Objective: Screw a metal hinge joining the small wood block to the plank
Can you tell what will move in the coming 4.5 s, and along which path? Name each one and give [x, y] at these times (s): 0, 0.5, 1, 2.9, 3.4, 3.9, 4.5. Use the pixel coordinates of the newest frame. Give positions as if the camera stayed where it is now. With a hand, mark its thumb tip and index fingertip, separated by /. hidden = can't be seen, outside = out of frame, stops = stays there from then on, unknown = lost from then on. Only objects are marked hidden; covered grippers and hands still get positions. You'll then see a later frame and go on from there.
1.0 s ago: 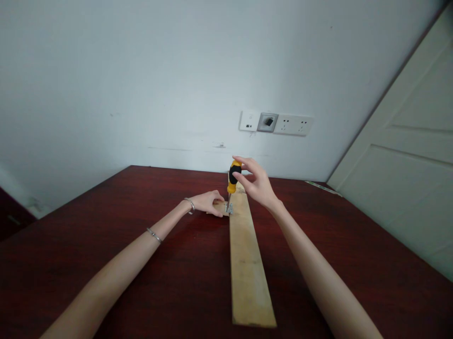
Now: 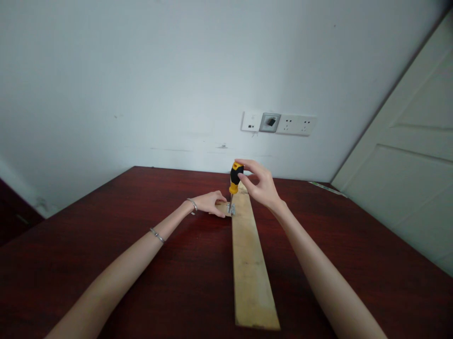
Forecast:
yellow and black screwdriver: [235, 182] [236, 181] [237, 181] [257, 196] [258, 194] [259, 193] [263, 187]
long wooden plank: [249, 254] [249, 254] [249, 254] [249, 254] [248, 248] stops
left hand: [225, 218]/[228, 205] [224, 218]/[231, 207] [225, 218]/[230, 209] [229, 191]/[227, 196] [240, 191]/[238, 188] [239, 191]/[237, 193] [236, 188]/[237, 187]
right hand: [240, 175]/[235, 163] [240, 176]/[235, 162] [239, 175]/[236, 162] [253, 182]/[250, 184] [254, 179]/[249, 181] [256, 178]/[252, 178] [260, 172]/[256, 172]

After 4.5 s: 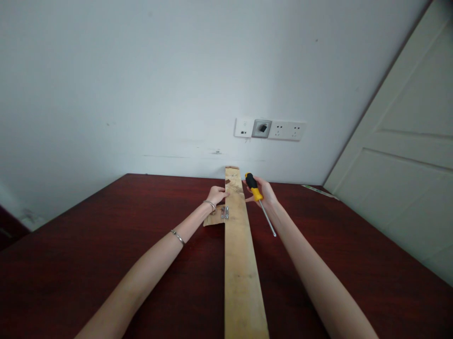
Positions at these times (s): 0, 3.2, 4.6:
yellow and black screwdriver: [256, 193] [234, 176] [231, 178]
right hand: [252, 178]/[249, 179] [235, 171]/[240, 150] [234, 170]/[234, 158]

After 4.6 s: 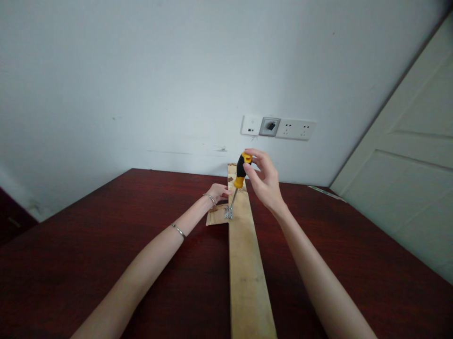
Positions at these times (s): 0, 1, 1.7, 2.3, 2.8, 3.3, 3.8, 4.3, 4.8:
right hand: [244, 167]/[244, 155] [235, 172]/[237, 154] [237, 171]/[238, 158] [243, 169]/[236, 154] [239, 171]/[236, 155] [234, 175]/[234, 155] [237, 171]/[238, 153] [241, 170]/[237, 149] [240, 170]/[232, 152]

